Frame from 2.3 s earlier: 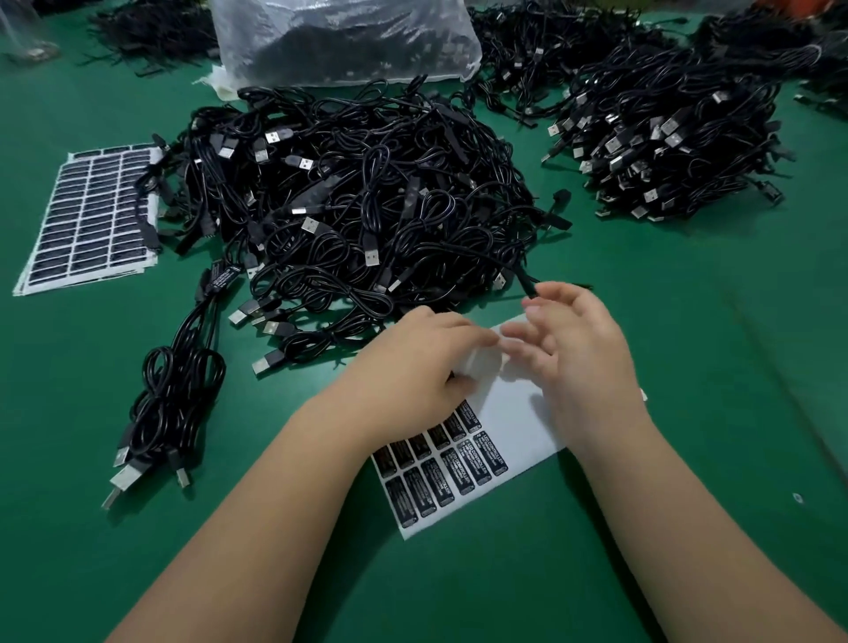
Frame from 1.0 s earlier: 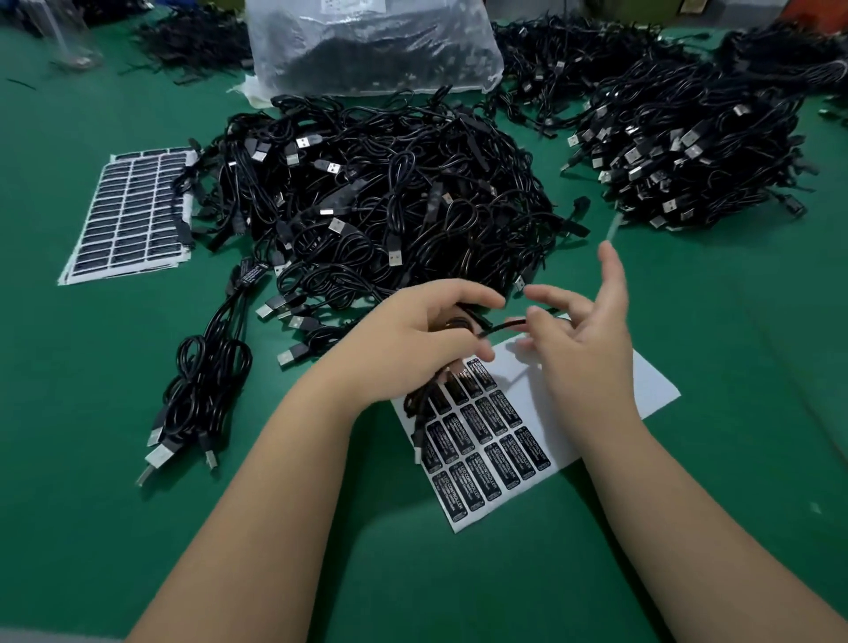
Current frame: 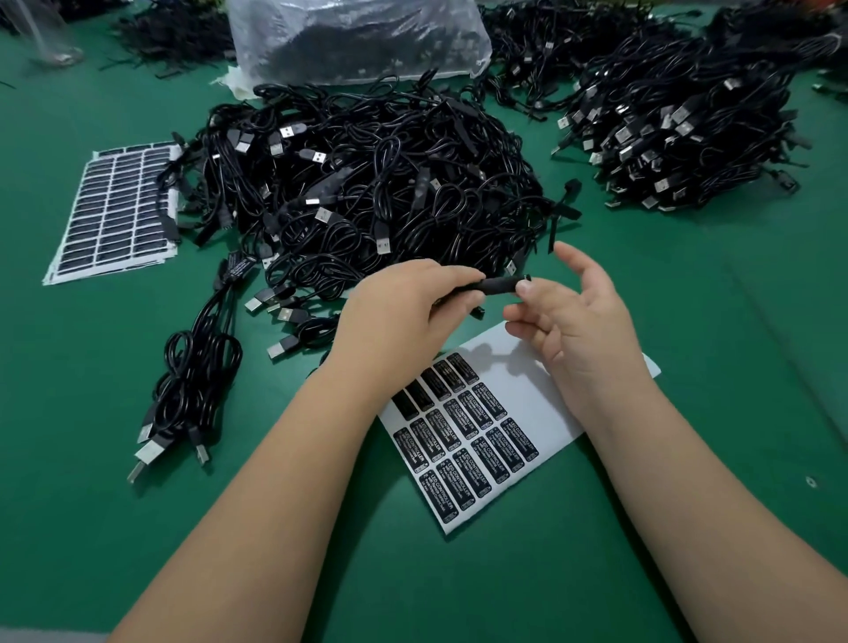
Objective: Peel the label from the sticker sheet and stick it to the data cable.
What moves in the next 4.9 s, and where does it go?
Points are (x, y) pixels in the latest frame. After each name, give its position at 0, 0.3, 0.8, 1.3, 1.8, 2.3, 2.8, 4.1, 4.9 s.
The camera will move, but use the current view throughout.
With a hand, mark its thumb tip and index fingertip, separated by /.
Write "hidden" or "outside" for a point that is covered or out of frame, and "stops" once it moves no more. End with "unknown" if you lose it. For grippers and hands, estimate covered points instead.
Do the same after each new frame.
white sticker sheet with black labels: (506, 408) (506, 408) (506, 408) (523, 425) (531, 434) (534, 443) stops
coiled black USB cable: (466, 288) (485, 293) (480, 302) (470, 305) (464, 298) (456, 315) (453, 315) (454, 317) (462, 318)
small black printed label: (553, 235) (545, 230) (510, 274) (492, 307) (493, 307) (496, 309) (494, 326) stops
left hand: (474, 284)/(481, 266) (472, 284)/(480, 315) (466, 297)/(490, 314) (471, 308)/(489, 294) (469, 299)/(490, 286) (481, 329)/(500, 305) (486, 331)/(492, 303) (481, 328)/(485, 308) (475, 327)/(491, 315)
right hand: (514, 282)/(553, 238) (509, 282)/(551, 229) (519, 274)/(518, 283) (492, 297)/(489, 314) (493, 299)/(488, 310) (495, 301)/(491, 311) (485, 316)/(486, 326) (486, 320)/(489, 330) (494, 327)/(494, 335)

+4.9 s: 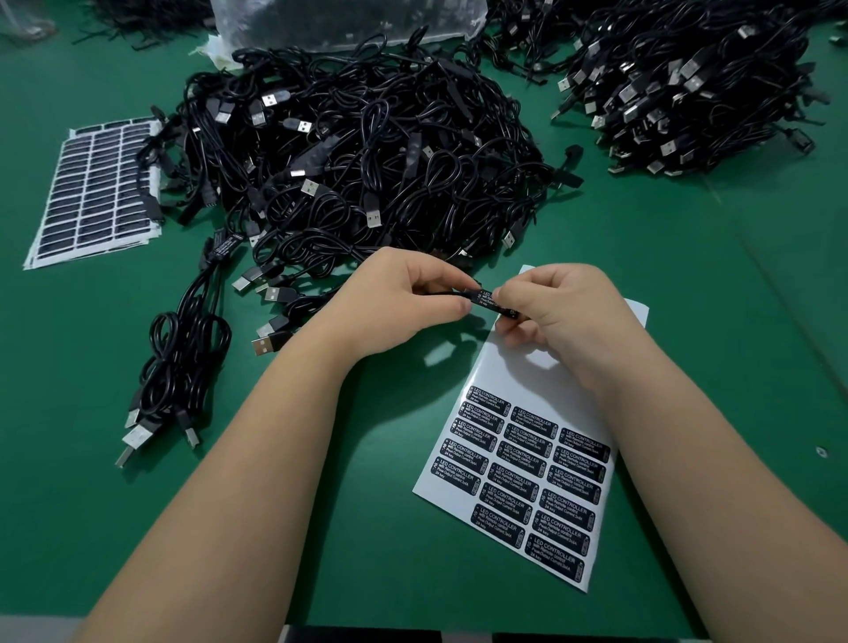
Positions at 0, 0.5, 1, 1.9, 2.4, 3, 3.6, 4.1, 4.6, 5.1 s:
white sticker sheet with black labels: (534, 422) (534, 422) (534, 422) (534, 422) (534, 422) (534, 422) (534, 422) (534, 422) (533, 401) (531, 383)
coiled black USB cable: (457, 292) (468, 292) (468, 293) (478, 299) (480, 300) (479, 300) (468, 279) (492, 264) (492, 272) (486, 268)
small black printed label: (492, 301) (488, 300) (487, 301) (489, 306) (488, 307) (490, 307) (481, 281) (503, 259) (505, 263) (502, 253)
left hand: (471, 302)/(487, 288) (456, 287)/(480, 285) (458, 289)/(480, 285) (471, 289)/(477, 306) (472, 291)/(483, 303) (471, 289)/(483, 298) (464, 266)/(473, 277) (487, 267)/(489, 262) (490, 272)/(506, 271) (482, 263)/(504, 275)
right hand: (491, 301)/(491, 308) (485, 296)/(488, 308) (483, 294)/(487, 305) (487, 303)/(491, 311) (488, 303)/(496, 310) (490, 304)/(501, 305) (489, 281)/(481, 275) (506, 258)/(500, 270) (512, 260)/(513, 266) (503, 253)/(508, 261)

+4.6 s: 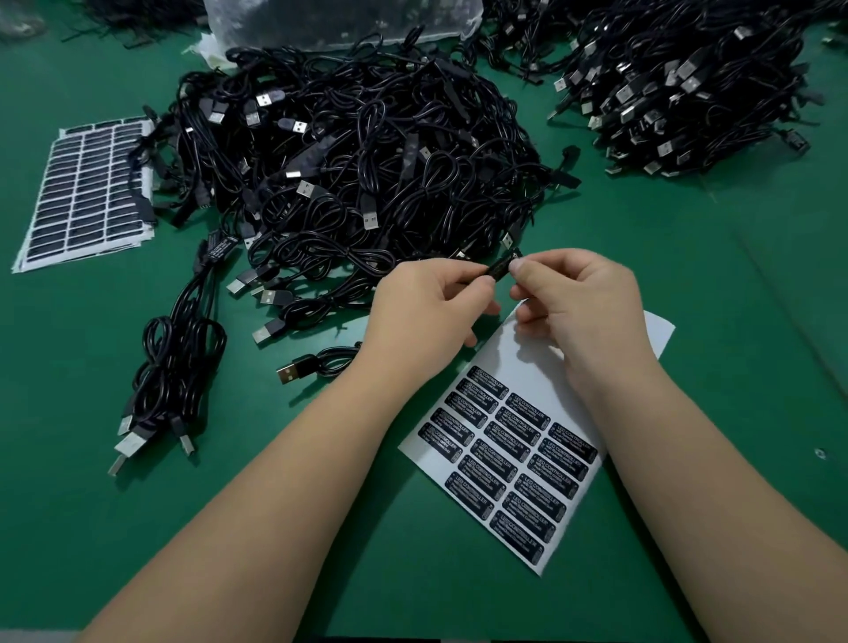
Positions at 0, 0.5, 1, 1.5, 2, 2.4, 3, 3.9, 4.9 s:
white sticker sheet with black labels: (533, 404) (531, 387) (523, 385) (512, 394) stops
left hand: (489, 274)/(504, 273) (480, 265)/(503, 277) (477, 273)/(500, 270) (470, 275)/(494, 263) (470, 276)/(496, 264) (469, 276)/(498, 266) (478, 275)/(495, 304) (482, 270)/(504, 298) (499, 271)/(499, 248)
right hand: (511, 262)/(511, 268) (502, 256)/(507, 263) (516, 242)/(517, 251) (513, 252)/(512, 260) (515, 252)/(515, 256) (512, 254)/(516, 256) (506, 254)/(510, 258) (530, 232)/(529, 239) (507, 254)/(501, 249)

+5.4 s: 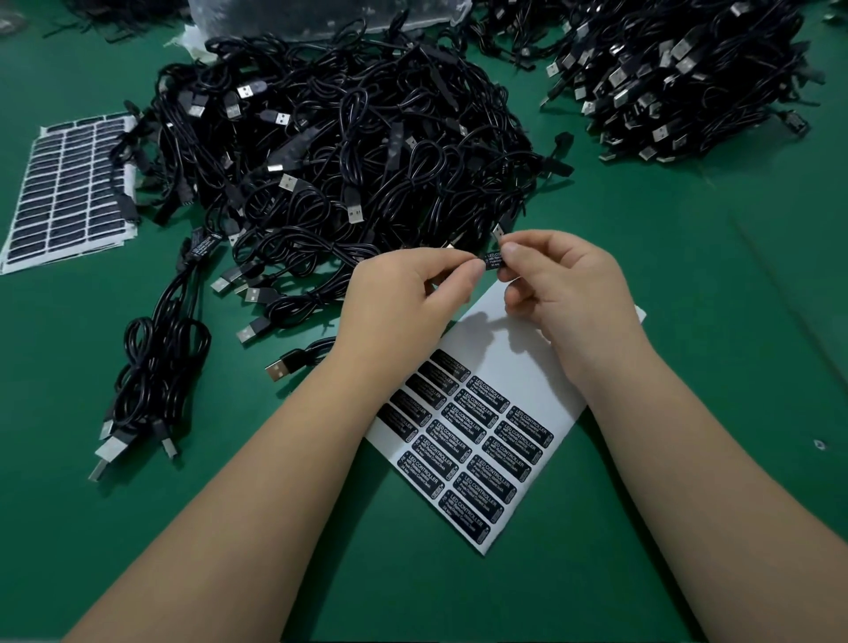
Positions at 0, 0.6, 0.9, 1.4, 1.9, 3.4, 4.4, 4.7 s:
white sticker sheet with black labels: (497, 387) (497, 387) (497, 387) (497, 387) (509, 362) (510, 336) (507, 341) (494, 370)
coiled black USB cable: (480, 262) (456, 280) (425, 256) (82, 403) (113, 396) stops
small black printed label: (493, 261) (501, 260) (484, 209) (205, 246) stops
small black printed label: hidden hidden hidden hidden hidden (480, 295) (499, 248) (504, 272)
left hand: (475, 258)/(483, 255) (474, 275)/(474, 282) (433, 242)/(405, 288) (213, 281)/(165, 286) (488, 371)/(428, 341) (454, 298)/(472, 242) (449, 287)/(459, 255) (450, 299)/(454, 273)
right hand: (500, 247)/(494, 243) (507, 243)/(487, 233) (555, 210)/(515, 215) (529, 227)/(497, 233) (596, 224)/(575, 227) (484, 285)/(468, 273) (506, 258)/(509, 249) (508, 260)/(518, 263)

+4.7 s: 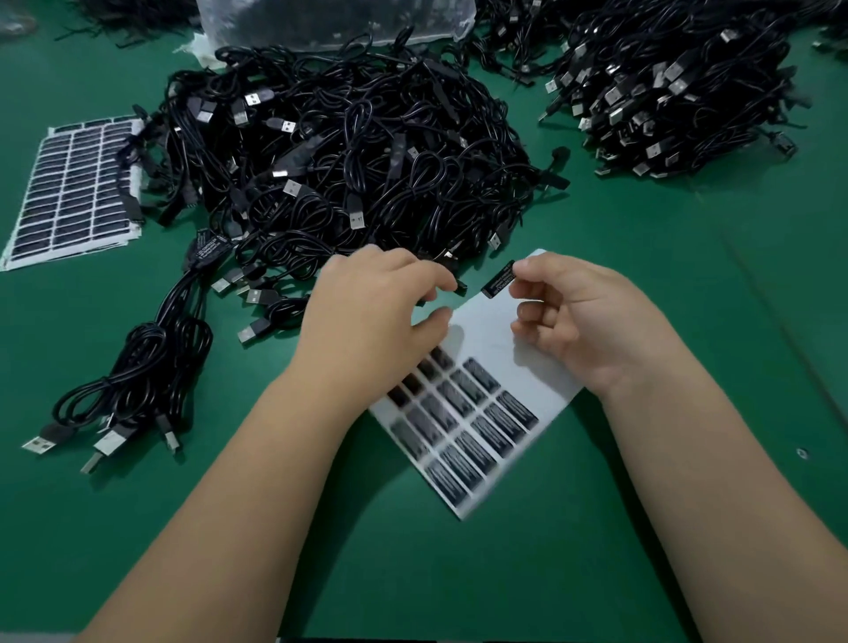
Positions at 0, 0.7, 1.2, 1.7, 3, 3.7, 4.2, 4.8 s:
small black printed label: (500, 280) (480, 293) (495, 255) (512, 255) (482, 276) (497, 278) (488, 264) (528, 235)
coiled black USB cable: (355, 156) (355, 156) (355, 156) (355, 156) (355, 156) (352, 156) (360, 214) (455, 328)
left hand: (446, 304)/(451, 279) (467, 283)/(475, 289) (453, 280)/(499, 260) (476, 294)/(501, 279) (461, 289)/(474, 278) (363, 169)/(337, 145) (359, 175)/(371, 159) (425, 217)/(472, 234)
right hand: (504, 268)/(513, 271) (487, 281)/(490, 288) (505, 256)/(490, 275) (512, 259)/(528, 273) (487, 273)/(493, 290) (501, 266)/(506, 286) (490, 263)/(492, 262) (508, 245)/(527, 239)

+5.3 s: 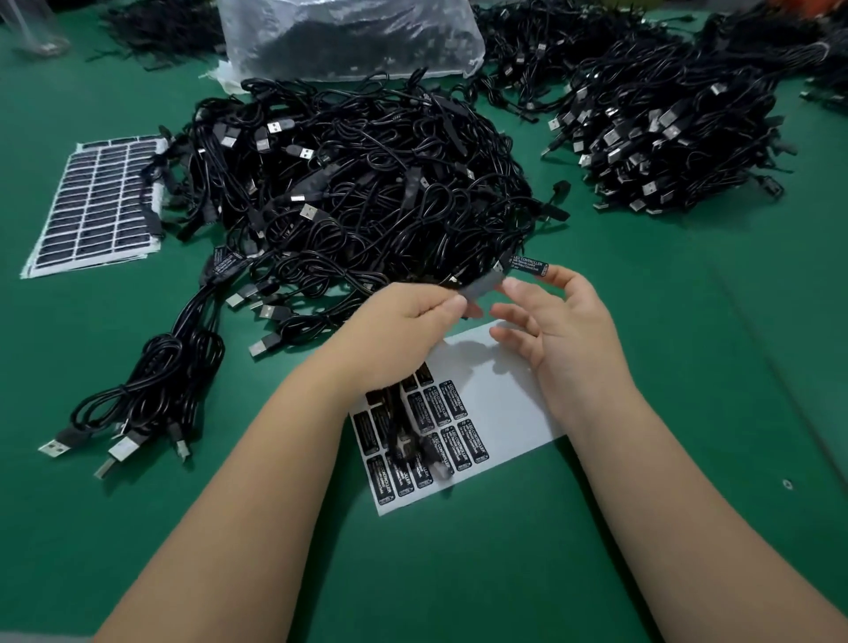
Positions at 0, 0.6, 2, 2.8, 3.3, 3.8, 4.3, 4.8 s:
small black printed label: (529, 265) (500, 276) (484, 297) stops
coiled black USB cable: (400, 418) (385, 407) (386, 413) (387, 416) (390, 417) (395, 419) (406, 417) (408, 413)
left hand: (461, 290)/(489, 323) (469, 301)/(479, 280) (479, 308)/(485, 282) (481, 316)/(483, 284) (485, 314)/(488, 285) (477, 292)/(487, 305) stops
right hand: (502, 279)/(533, 265) (502, 274)/(508, 284) (484, 293)/(492, 302) (488, 295)/(499, 305) stops

